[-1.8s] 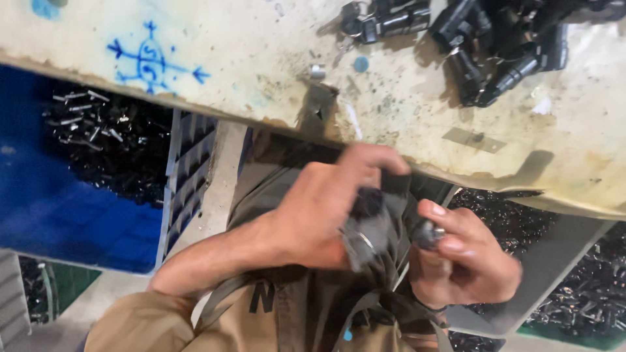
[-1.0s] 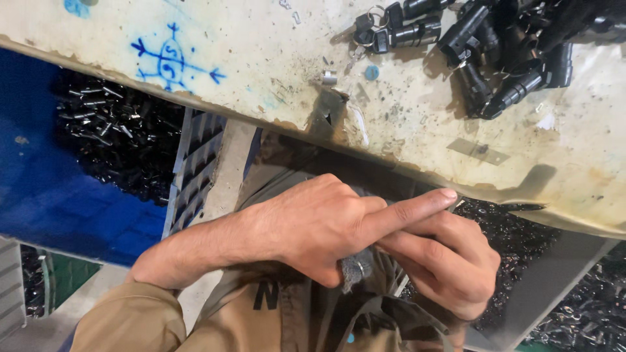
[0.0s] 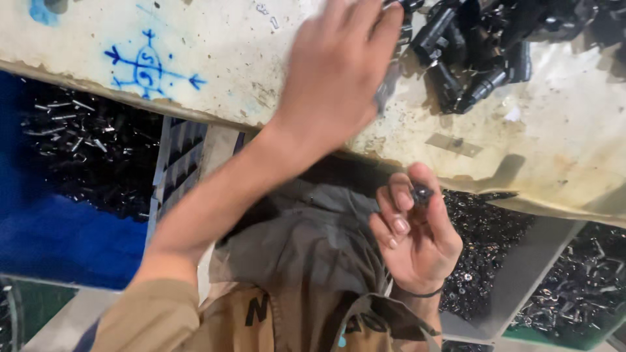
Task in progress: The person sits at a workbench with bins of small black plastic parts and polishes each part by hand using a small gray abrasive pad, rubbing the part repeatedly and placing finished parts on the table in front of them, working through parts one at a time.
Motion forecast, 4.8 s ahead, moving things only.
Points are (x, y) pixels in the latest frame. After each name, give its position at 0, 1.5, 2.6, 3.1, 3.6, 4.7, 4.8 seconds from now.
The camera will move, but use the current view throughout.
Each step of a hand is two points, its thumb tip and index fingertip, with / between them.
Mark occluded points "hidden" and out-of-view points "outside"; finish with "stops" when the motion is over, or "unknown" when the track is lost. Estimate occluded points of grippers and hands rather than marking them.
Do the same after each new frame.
black lock barrel: hidden (238, 169) (277, 174) (313, 191) (326, 205) (366, 228) (364, 230)
handful of small black switch caps: hidden hidden (473, 269) (454, 242) (411, 228) hidden hidden
left hand: (370, 68)/(387, 18) (255, 184)/(261, 148) (298, 179)/(281, 159) (324, 193)/(324, 176) (337, 221)/(347, 193) (366, 263)/(400, 171) (361, 265)/(402, 173)
right hand: (442, 203)/(417, 177) (417, 240)/(445, 255) (499, 258)/(492, 245) (492, 243)/(474, 233) (443, 207)/(418, 208) (365, 232)/(383, 225) (363, 233)/(382, 225)

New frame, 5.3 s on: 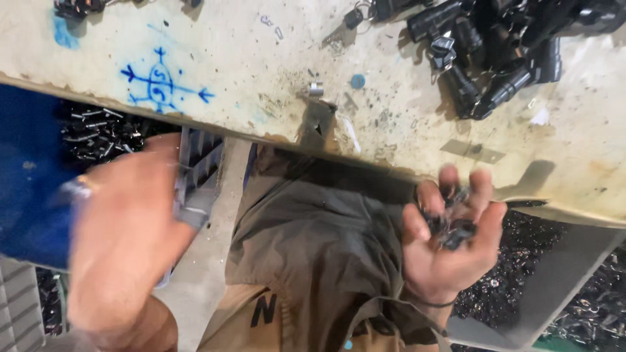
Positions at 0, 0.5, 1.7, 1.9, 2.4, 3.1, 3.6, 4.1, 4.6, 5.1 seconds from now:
handful of small black switch caps: (452, 217) (435, 241) hidden hidden (433, 230) (429, 237) (424, 244) (428, 224) (431, 207) (418, 236)
black lock barrel with keys: (391, 7) hidden (384, 248) (382, 245) hidden hidden hidden hidden hidden hidden
black lock barrel with keys: (432, 20) hidden hidden hidden hidden (374, 10) (384, 231) hidden hidden hidden
black lock barrel with keys: hidden hidden hidden hidden (442, 20) (442, 20) (442, 20) (442, 20) (442, 20) (413, 131)
left hand: (196, 205)/(179, 132) (387, 12)/outside (381, 272)/(428, 184) (375, 268)/(426, 181) (189, 201)/(171, 107) (399, 58)/(391, 5) (392, 254)/(394, 211) (361, 284)/(428, 190) (198, 184)/(153, 119) (386, 31)/(396, 3)
right hand: (497, 213)/(479, 184) (455, 230)/(439, 200) (389, 239)/(406, 236) (381, 239)/(401, 235) (489, 212)/(461, 180) (457, 233)/(438, 224) (442, 272)/(455, 245) (378, 254)/(395, 235) (458, 211)/(453, 169) (449, 216)/(413, 205)

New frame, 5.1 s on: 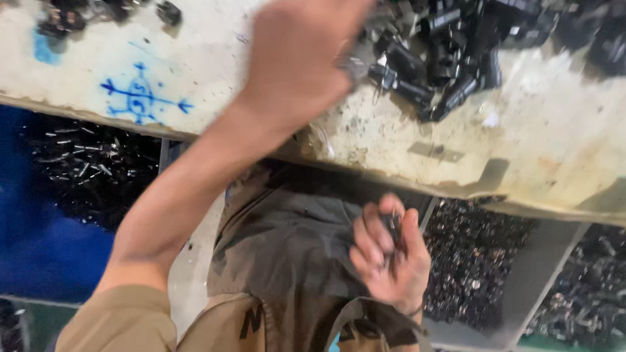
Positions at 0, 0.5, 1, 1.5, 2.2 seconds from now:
handful of small black switch caps: (393, 233) (404, 224) hidden hidden (416, 215)
black lock barrel with keys: (380, 133) (361, 237) (363, 246) hidden hidden
left hand: (351, 47)/(357, 22) (372, 241)/(367, 216) (369, 286)/(395, 180) (250, 238)/(292, 158) (372, 69)/(389, 55)
right hand: (420, 212)/(387, 204) (432, 233)/(420, 204) (380, 250)/(385, 246) (391, 215)/(391, 210) (423, 218)/(421, 203)

